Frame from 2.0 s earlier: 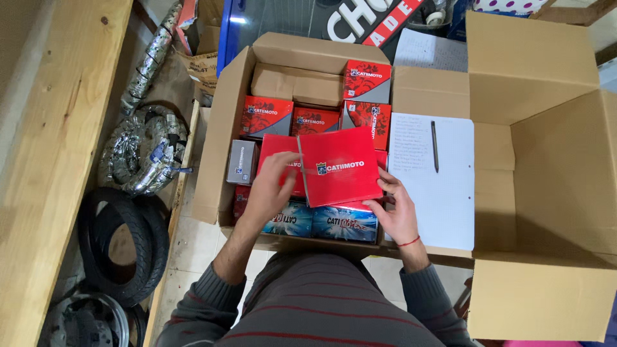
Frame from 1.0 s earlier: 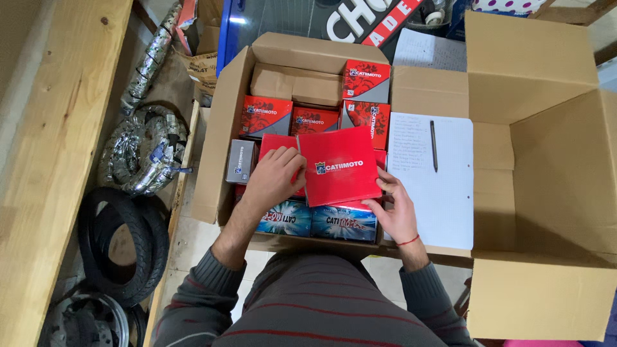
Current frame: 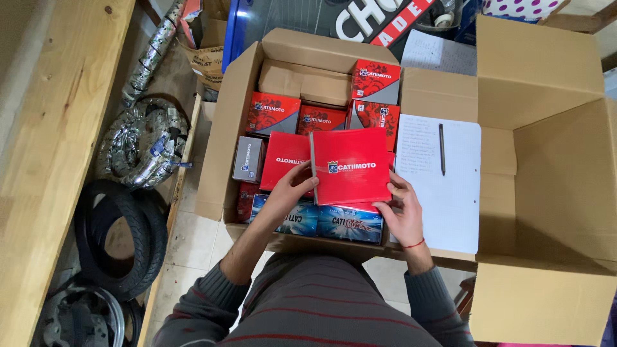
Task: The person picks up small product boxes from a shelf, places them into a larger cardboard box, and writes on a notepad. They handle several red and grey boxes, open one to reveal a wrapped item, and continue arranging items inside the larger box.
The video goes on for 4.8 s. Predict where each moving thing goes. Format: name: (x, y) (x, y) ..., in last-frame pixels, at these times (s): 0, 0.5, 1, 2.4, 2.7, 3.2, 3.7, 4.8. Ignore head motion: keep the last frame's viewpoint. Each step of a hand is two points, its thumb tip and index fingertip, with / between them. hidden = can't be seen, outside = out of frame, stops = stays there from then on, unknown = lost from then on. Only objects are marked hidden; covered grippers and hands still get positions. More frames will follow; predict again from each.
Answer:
red and grey Catimoto product box: (350, 167) (358, 159) (357, 168) (371, 171) (367, 171) (364, 173) (359, 172) (355, 170)
left hand: (322, 179)/(311, 162) (286, 161)/(303, 155) (308, 151)/(314, 147) (347, 203)/(345, 155) (347, 221)/(344, 149) (334, 210)/(340, 152) (323, 204)/(337, 148) (323, 203)/(338, 144)
right hand: (373, 203)/(388, 186) (380, 203)/(398, 184) (366, 213)/(375, 193) (372, 200)/(399, 194) (372, 200)/(394, 195) (370, 198)/(393, 197) (364, 206)/(363, 182) (370, 204)/(384, 173)

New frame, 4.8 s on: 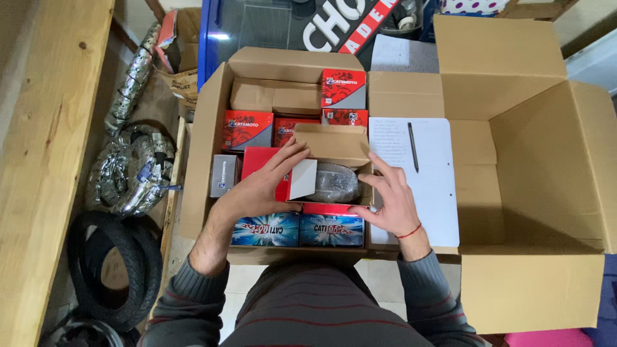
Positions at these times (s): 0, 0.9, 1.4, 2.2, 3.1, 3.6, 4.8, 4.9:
left hand: (301, 212)/(309, 153) (281, 176)/(285, 151) (277, 184)/(283, 161) (265, 198)/(283, 165) (287, 189)/(298, 165) (290, 185)/(301, 165) (265, 111)/(287, 93) (280, 119)/(297, 111)
right hand: (349, 207)/(359, 175) (347, 204)/(358, 167) (348, 203)/(364, 161) (348, 209)/(365, 169) (348, 205)/(366, 166) (360, 216)/(387, 177) (356, 206)/(368, 177) (355, 205)/(369, 174)

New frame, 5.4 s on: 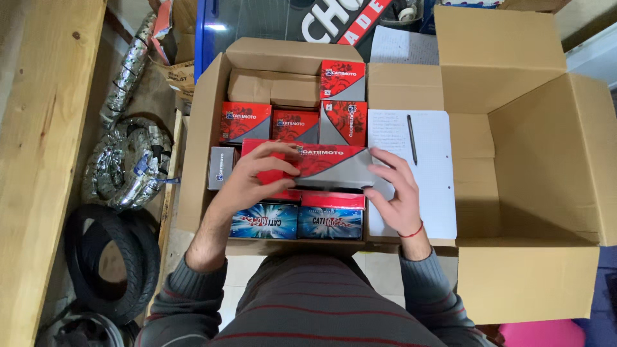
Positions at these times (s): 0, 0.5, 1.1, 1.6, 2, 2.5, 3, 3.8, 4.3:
red and grey Catimoto product box: (331, 167) (326, 168) (327, 169) (328, 167) (329, 168) (329, 168) (328, 177) (295, 163) (291, 150)
left hand: (294, 182)/(298, 172) (295, 191)/(302, 187) (300, 197)/(303, 187) (304, 196)/(307, 185) (302, 194)/(306, 185) (300, 206)/(287, 145) (300, 198)/(290, 148) (284, 194)/(292, 183) (298, 188)/(296, 166)
right hand: (365, 190)/(369, 165) (362, 193)/(360, 184) (351, 198)/(357, 183) (322, 191)/(330, 179) (323, 199)/(329, 178) (363, 192)/(367, 165) (355, 191)/(356, 172) (418, 150)/(423, 137) (406, 154)/(409, 146)

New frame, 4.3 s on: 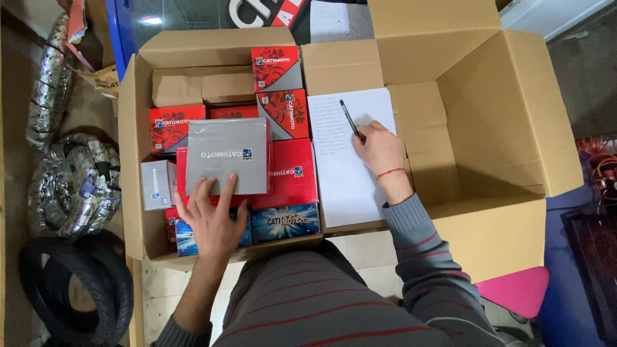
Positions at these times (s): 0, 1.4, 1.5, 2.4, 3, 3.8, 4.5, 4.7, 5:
red and grey Catimoto product box: (228, 158) (227, 157) (227, 157) (227, 157) (227, 157) (232, 158) (273, 144) (286, 148) (253, 190)
black pen: (352, 122) (371, 129) (371, 129) (362, 121) (351, 122) (353, 130) stops
left hand: (243, 197)/(234, 175) (343, 205)/(348, 175) (343, 205)/(348, 175) (344, 205)/(349, 175) (345, 215)/(357, 191) (183, 184)/(181, 167) (235, 211)/(234, 180) (210, 187)/(220, 175) (211, 179)/(211, 137)
right hand: (354, 140)/(356, 132) (353, 139)/(351, 137) (353, 140)/(351, 137) (357, 135)/(370, 141) (351, 137)/(368, 139) (278, 176)/(279, 160) (305, 158)/(314, 131) (319, 146)/(330, 116) (264, 151)/(263, 115)

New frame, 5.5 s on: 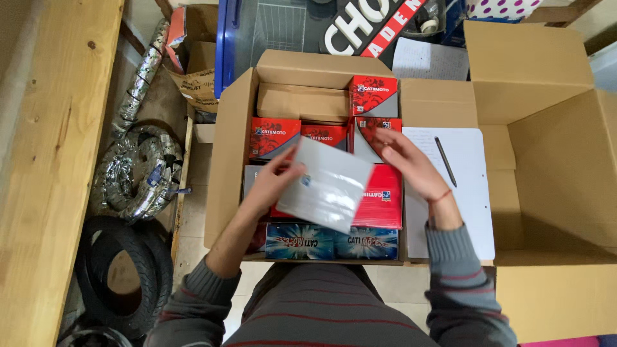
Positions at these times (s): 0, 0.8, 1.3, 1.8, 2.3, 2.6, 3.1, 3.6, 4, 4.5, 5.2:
red and grey Catimoto product box: (325, 185) (309, 134) (314, 133) (310, 147) (302, 130) (304, 119) (281, 101) (283, 96) (289, 108) (320, 122) (324, 126)
left hand: (305, 168)/(294, 147) (279, 128)/(271, 122) (278, 135)/(278, 123) (236, 133)/(276, 133) (269, 140)/(263, 130) (284, 139)/(276, 128) (264, 120)/(253, 100) (266, 116)/(255, 98) (273, 129)/(261, 110) (300, 143)/(295, 122) (304, 146)/(298, 124)
right hand: (382, 148)/(377, 130) (338, 145)/(335, 144) (340, 152)/(348, 136) (343, 168)/(344, 145) (336, 158)/(344, 137) (317, 143)/(336, 124) (297, 116)/(311, 103) (295, 110)/(312, 98) (302, 123)/(315, 109) (330, 142)/(346, 135) (341, 143)/(355, 137)

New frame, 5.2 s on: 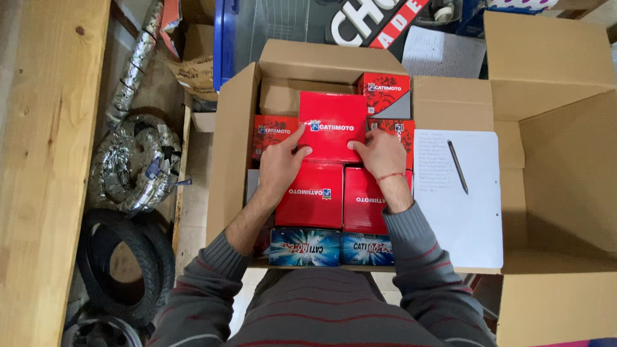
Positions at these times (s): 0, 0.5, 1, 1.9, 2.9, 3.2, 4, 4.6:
right hand: (350, 146)/(364, 139) (353, 148)/(368, 132) (343, 159)/(355, 125) (343, 148)/(366, 122) (347, 145)/(361, 121) (344, 147)/(358, 123) (343, 151)/(351, 128) (333, 169)/(339, 146)

